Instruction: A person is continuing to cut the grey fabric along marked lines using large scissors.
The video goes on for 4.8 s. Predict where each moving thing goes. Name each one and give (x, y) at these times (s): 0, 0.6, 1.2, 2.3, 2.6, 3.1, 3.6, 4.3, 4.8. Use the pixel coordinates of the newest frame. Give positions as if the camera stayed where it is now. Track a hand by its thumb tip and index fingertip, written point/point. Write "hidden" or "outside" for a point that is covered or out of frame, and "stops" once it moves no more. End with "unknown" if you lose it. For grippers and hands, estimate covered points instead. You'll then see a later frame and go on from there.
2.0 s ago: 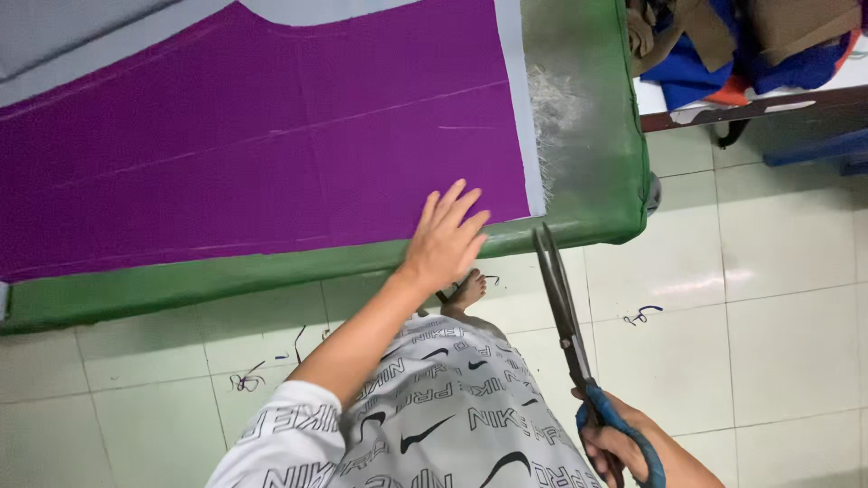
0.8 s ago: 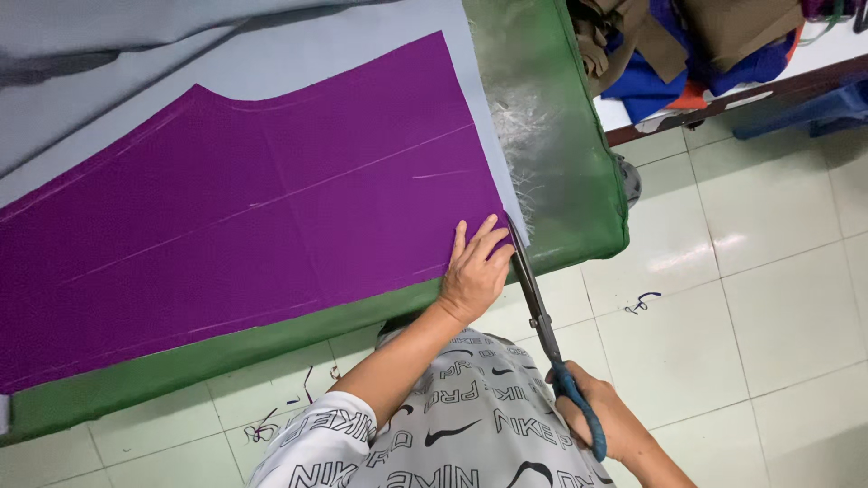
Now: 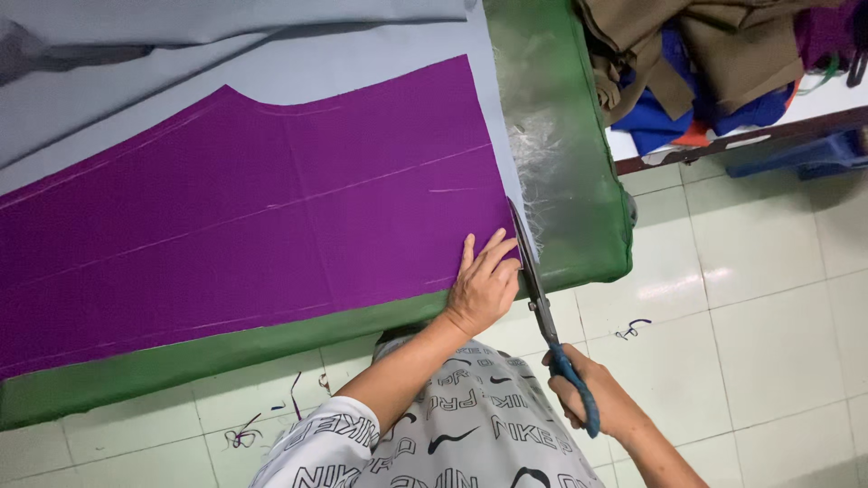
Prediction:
large scissors with blue handles: (542, 313) (532, 277) (525, 248) (514, 196) (513, 193) (503, 157) (502, 157) (594, 94) (554, 65)
left hand: (513, 277)/(518, 275) (513, 281)/(511, 276) (509, 280)/(506, 275) (492, 259)/(493, 248) (467, 121)/(464, 79) (471, 112)/(465, 67) (471, 112)/(466, 69) (489, 127)/(447, 90) (487, 123)/(453, 78)
right hand: (558, 387)/(546, 381) (549, 354)/(536, 345) (527, 327)/(532, 327) (516, 267)/(522, 264) (525, 266)/(517, 264) (510, 230)/(515, 227) (508, 227)/(504, 223) (665, 112)/(648, 126) (639, 49)/(597, 55)

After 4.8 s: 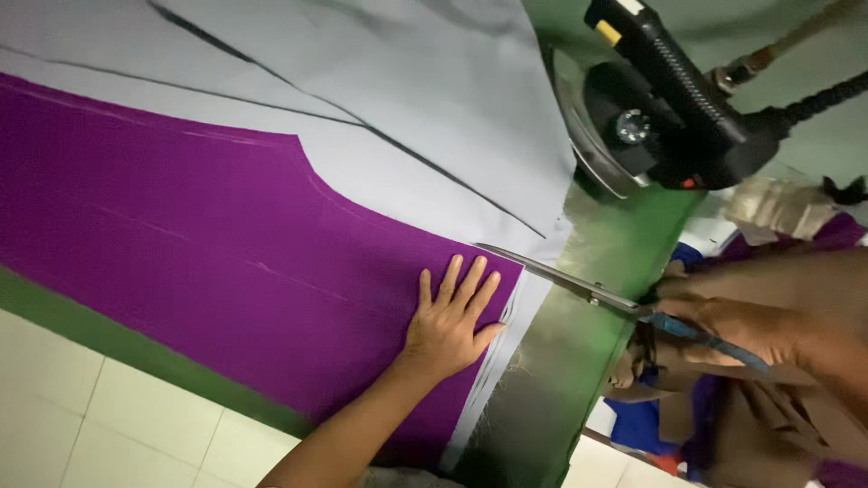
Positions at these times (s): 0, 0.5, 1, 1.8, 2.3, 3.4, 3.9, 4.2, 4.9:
large scissors with blue handles: (610, 300) (622, 292) (589, 275) (547, 258) (507, 239) (443, 253) (420, 270) (406, 266) (389, 263)
left hand: (503, 332)/(499, 282) (503, 331)/(495, 282) (506, 333)/(496, 280) (506, 338)/(492, 287) (401, 279)/(394, 290) (317, 219)/(303, 167) stops
right hand: (687, 364)/(652, 326) (704, 352)/(676, 304) (662, 322)/(637, 294) (611, 316)/(600, 305) (557, 287)/(554, 287) (480, 331)/(473, 304) (418, 364)/(450, 310) (418, 350)/(421, 318) (396, 351)/(393, 326)

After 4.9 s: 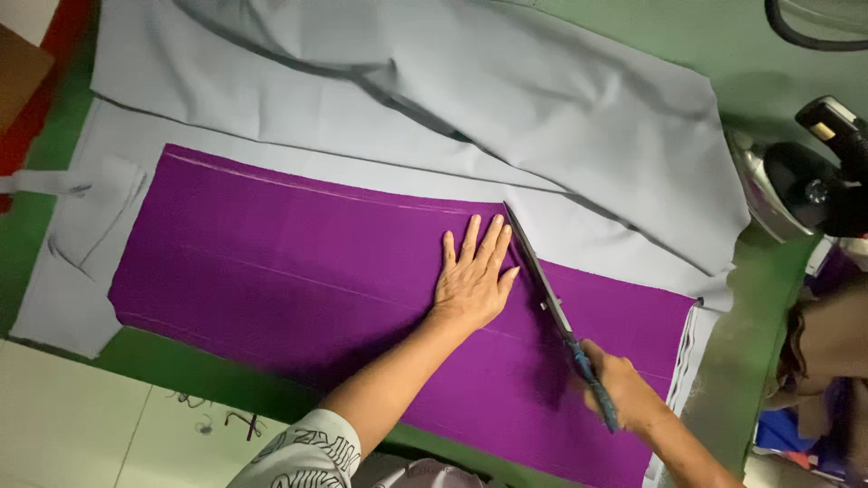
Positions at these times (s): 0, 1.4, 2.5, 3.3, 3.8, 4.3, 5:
large scissors with blue handles: (557, 313) (597, 226) (525, 204) (479, 197) (431, 189) (405, 197) (366, 185)
left hand: (518, 277)/(507, 232) (522, 282)/(509, 233) (523, 281)/(510, 233) (348, 215)/(301, 184) (345, 210)/(292, 182) (342, 220)/(298, 194) (242, 197)/(195, 158)
right hand: (591, 396)/(572, 372) (681, 253)/(654, 240) (592, 233)/(558, 213) (550, 225)/(538, 230) (495, 217)/(482, 222) (463, 235)/(451, 222) (431, 217)/(391, 191)

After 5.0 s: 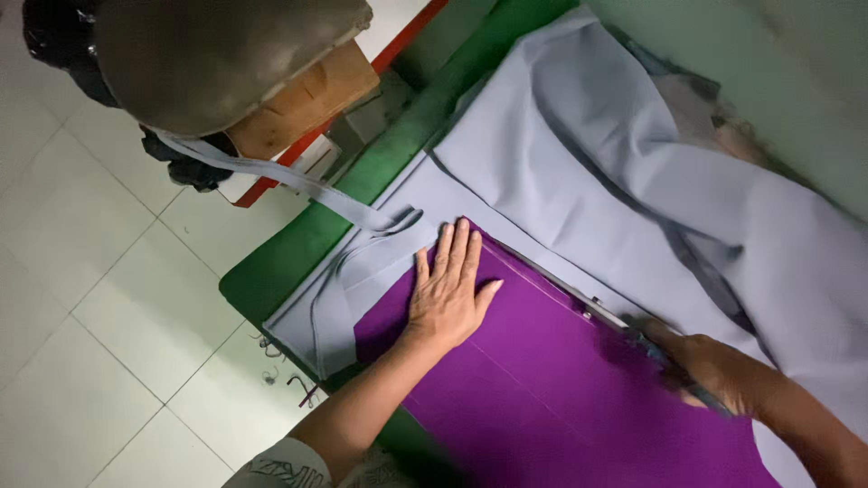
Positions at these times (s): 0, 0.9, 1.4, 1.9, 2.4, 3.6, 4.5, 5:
large scissors with blue handles: (604, 313) (586, 300) (586, 299) (567, 444) outside outside outside outside
grey fabric: (692, 244) (692, 244) (692, 244) (692, 244) (692, 244) (692, 244) (692, 244) (734, 265)
left hand: (500, 289)/(476, 238) (503, 292)/(475, 241) (503, 294)/(475, 243) (565, 340)/(568, 289) (488, 288)/(487, 226) (485, 404)/(525, 353) outside outside
right hand: (678, 393)/(631, 333) (647, 373)/(642, 365) (649, 368)/(643, 362) unknown

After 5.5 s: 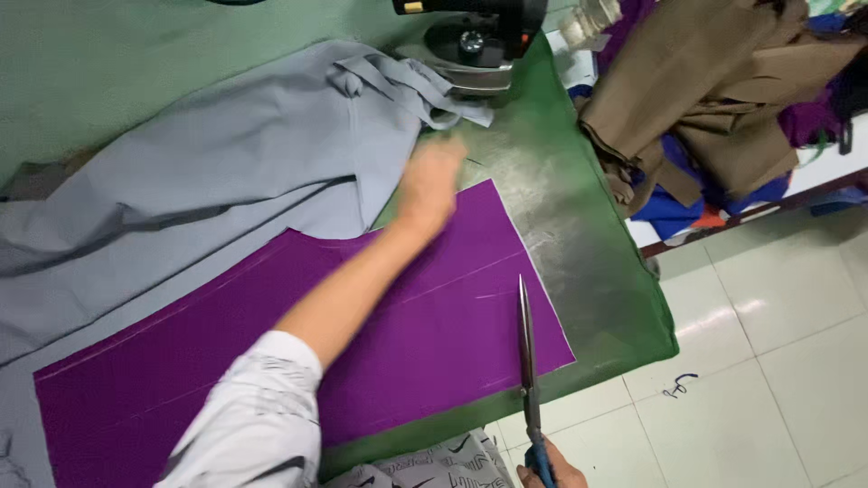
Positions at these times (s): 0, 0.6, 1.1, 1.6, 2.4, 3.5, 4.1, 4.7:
large scissors with blue handles: (532, 400) (534, 414) (528, 425) (417, 474) outside outside outside outside
grey fabric: (224, 183) (227, 210) stops
left hand: (440, 164)/(448, 146) (488, 205)/(489, 198) (416, 313)/(407, 266) (242, 347)/(219, 303) outside outside outside outside/(27, 479)
right hand: (523, 474)/(530, 441) outside/(531, 455) outside/(527, 469) outside outside outside outside outside

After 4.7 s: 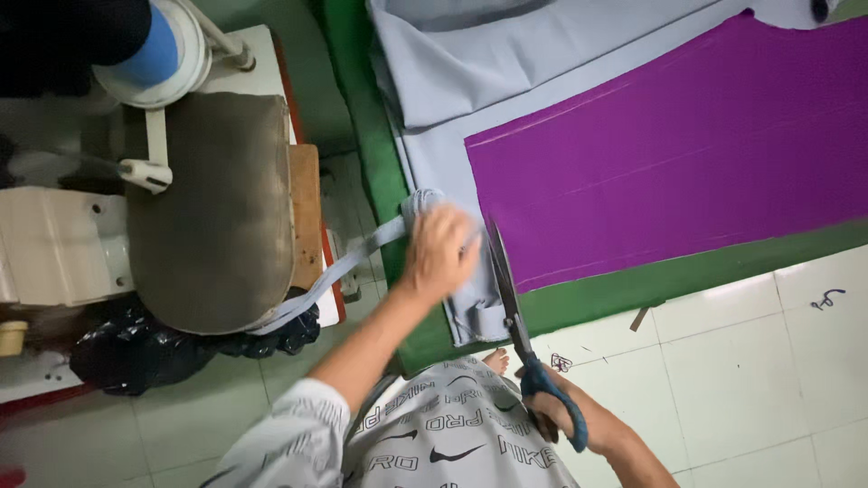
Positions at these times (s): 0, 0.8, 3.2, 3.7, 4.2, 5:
large scissors with blue handles: (518, 331) (505, 278) hidden (721, 407) (832, 271) outside
left hand: (481, 247)/(474, 232) (474, 259)/(457, 171) (571, 207)/(534, 163) (537, 220)/(498, 176) (515, 195)/(468, 174) (586, 263)/(561, 267)
right hand: (527, 402)/(516, 389) (506, 342)/(517, 344) unknown

